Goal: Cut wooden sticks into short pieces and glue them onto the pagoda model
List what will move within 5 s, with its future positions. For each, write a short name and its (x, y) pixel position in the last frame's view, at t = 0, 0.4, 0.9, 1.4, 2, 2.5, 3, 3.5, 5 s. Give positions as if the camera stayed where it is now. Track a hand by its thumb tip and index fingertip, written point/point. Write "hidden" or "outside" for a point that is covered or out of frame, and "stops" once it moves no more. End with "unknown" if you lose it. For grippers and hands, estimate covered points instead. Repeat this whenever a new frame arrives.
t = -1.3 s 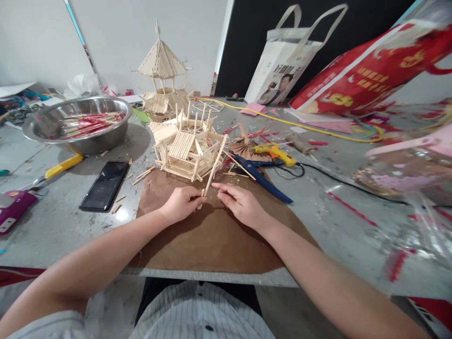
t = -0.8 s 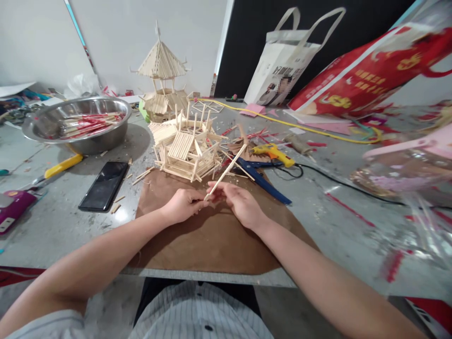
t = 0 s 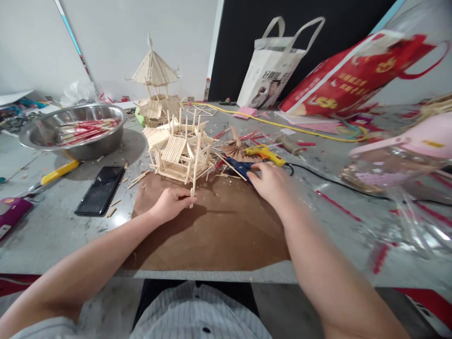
blue pipe cutter: (244, 169) (247, 173) (264, 157) (256, 162) (240, 173) (247, 195) (236, 223) (225, 226) (228, 227)
long wooden stick: (196, 168) (201, 172) (199, 173) (197, 167) (202, 172) (201, 180) (200, 193) (202, 198) (203, 203)
short wooden stick pieces: (191, 196) (194, 198) (194, 197) (191, 196) (195, 208) (188, 211) (187, 217) (187, 223) (187, 224)
left hand: (196, 200)/(194, 205) (196, 202)/(195, 206) (196, 202)/(192, 209) (195, 199)/(192, 207) (203, 209)/(198, 219) (197, 213)/(191, 219) (197, 221)/(192, 224) (194, 225)/(192, 227) (192, 223)/(186, 230)
right hand: (247, 174)/(249, 170) (252, 186)/(254, 182) (262, 168)/(272, 162) unknown

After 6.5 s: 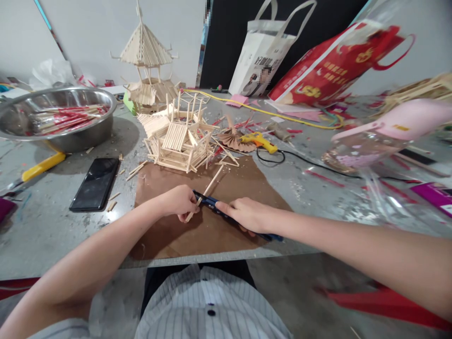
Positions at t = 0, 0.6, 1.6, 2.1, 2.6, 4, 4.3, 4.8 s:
blue pipe cutter: (227, 213) (228, 213) (229, 216) (230, 216) (223, 212) (250, 178) stops
long wooden stick: (208, 188) (208, 188) (209, 189) (209, 188) (213, 186) (219, 195) (224, 190) (207, 180)
short wooden stick pieces: (193, 210) (193, 210) (191, 211) (192, 210) (193, 209) (192, 198) (192, 193) (197, 191)
left hand: (197, 212)/(191, 217) (198, 212)/(191, 218) (198, 211)/(192, 216) (199, 212)/(193, 216) (199, 211)/(193, 215) (203, 199)/(196, 205) (202, 193)/(196, 200) (206, 190)/(205, 195)
right hand: (215, 202)/(233, 225) (215, 202)/(233, 225) (218, 199)/(236, 227) (218, 200)/(234, 224) (219, 201)/(232, 221) (231, 196)/(235, 197) (225, 189)/(227, 195) (206, 181)/(208, 184)

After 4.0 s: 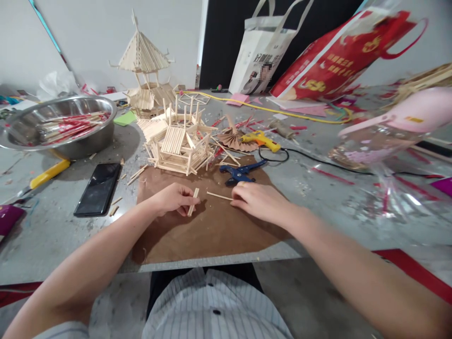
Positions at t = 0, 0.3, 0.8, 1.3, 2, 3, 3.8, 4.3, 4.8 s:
blue pipe cutter: (244, 174) (244, 174) (244, 174) (244, 174) (244, 174) (244, 174) (244, 174) (244, 174) (271, 174)
long wooden stick: (221, 197) (225, 192) (208, 182) (206, 182) (206, 182) (214, 184) (215, 184) (205, 195) (206, 192)
short wooden stick pieces: (193, 202) (192, 197) (197, 193) (200, 197) (202, 196) (205, 195) (206, 197) (196, 209) (197, 207)
left hand: (203, 202)/(197, 208) (202, 196)/(197, 203) (206, 193)/(206, 197) (208, 197)/(208, 201) (206, 200)/(209, 201) (208, 201)/(206, 207) (210, 204)/(207, 212) (207, 211)/(201, 218) (207, 210)/(202, 215)
right hand: (233, 198)/(237, 199) (226, 192)/(228, 198) (206, 184)/(208, 186) (204, 188)/(203, 189) (205, 194)/(204, 194) (205, 197)/(203, 196) (205, 199)/(206, 200) (244, 191)/(250, 180) (270, 182)/(279, 172)

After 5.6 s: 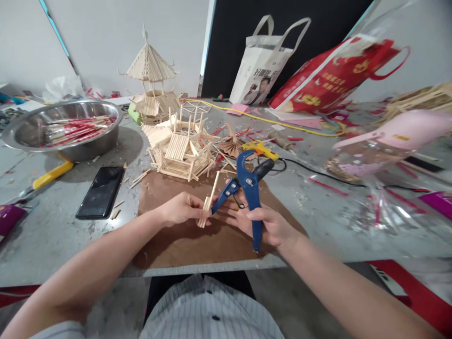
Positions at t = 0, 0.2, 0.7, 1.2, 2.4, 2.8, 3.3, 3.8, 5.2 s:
blue pipe cutter: (249, 188) (246, 190) (242, 223) (233, 221) (232, 222) (234, 221) (230, 223) (234, 223) (241, 222)
long wooden stick: (212, 195) (216, 202) (204, 204) (206, 205) (206, 206) (206, 205) (205, 205) (206, 205) (215, 195)
short wooden stick pieces: (204, 213) (208, 218) (196, 215) (196, 218) (196, 219) (196, 218) (195, 218) (196, 218) (203, 205)
left hand: (214, 216)/(212, 221) (216, 221)/(213, 227) (204, 220)/(198, 225) (202, 221)/(198, 225) (200, 221)/(198, 226) (201, 221)/(198, 225) (201, 221)/(197, 225) (200, 220)/(196, 226) (206, 214)/(201, 218)
right hand: (245, 216)/(226, 196) (244, 214)/(223, 197) (248, 237)/(251, 235) (241, 236)/(242, 235) (225, 229)/(239, 237) (224, 229)/(235, 235) (229, 231)/(240, 241) (234, 232)/(243, 240) (225, 227)/(237, 234)

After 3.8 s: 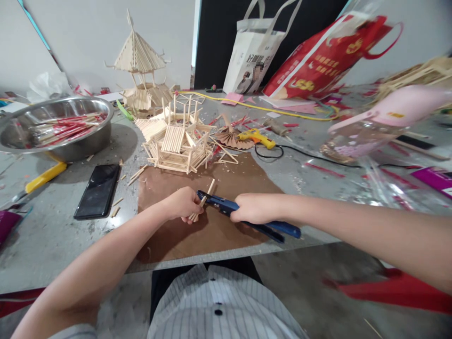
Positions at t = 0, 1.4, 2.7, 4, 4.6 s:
blue pipe cutter: (236, 210) (240, 209) (234, 206) (252, 179) (252, 179)
long wooden stick: (206, 197) (215, 186) (211, 186) (210, 179) (204, 186)
short wooden stick pieces: (197, 210) (203, 197) (202, 196) (200, 187) (198, 187)
left hand: (201, 212)/(198, 218) (207, 205)/(202, 210) (206, 201)/(197, 206) (204, 192)/(198, 199) (200, 190)/(193, 201)
right hand: (236, 220)/(245, 228) (227, 216)/(239, 222) (228, 211)/(235, 220) (223, 179)/(218, 169) (208, 185)/(207, 185)

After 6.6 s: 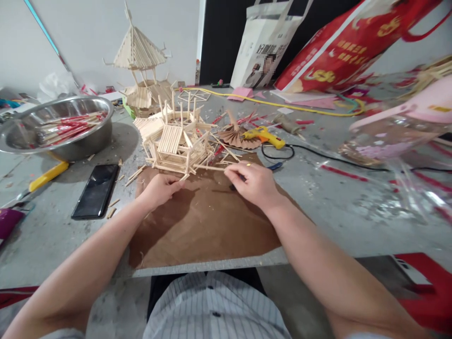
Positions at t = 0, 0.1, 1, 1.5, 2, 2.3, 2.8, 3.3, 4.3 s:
long wooden stick: (214, 169) (234, 148) hidden hidden hidden hidden hidden hidden hidden
short wooden stick pieces: (183, 179) (185, 181) (190, 181) (188, 183) (144, 169) (139, 171) stops
long wooden stick: hidden hidden (227, 138) (207, 147) (208, 158) (205, 160) (200, 164) stops
left hand: (187, 184)/(184, 191) (189, 185)/(185, 192) (192, 188)/(190, 195) (193, 189)/(194, 191) (143, 173)/(141, 179) (134, 175)/(131, 178) (137, 176)/(133, 178) (133, 176)/(132, 176) (133, 175)/(133, 175)
right hand: (228, 172)/(225, 174) (246, 158)/(242, 157) (237, 150)/(240, 153) (198, 185)/(196, 188) (202, 190)/(199, 192) (202, 191)/(199, 193) (201, 193)/(198, 196) stops

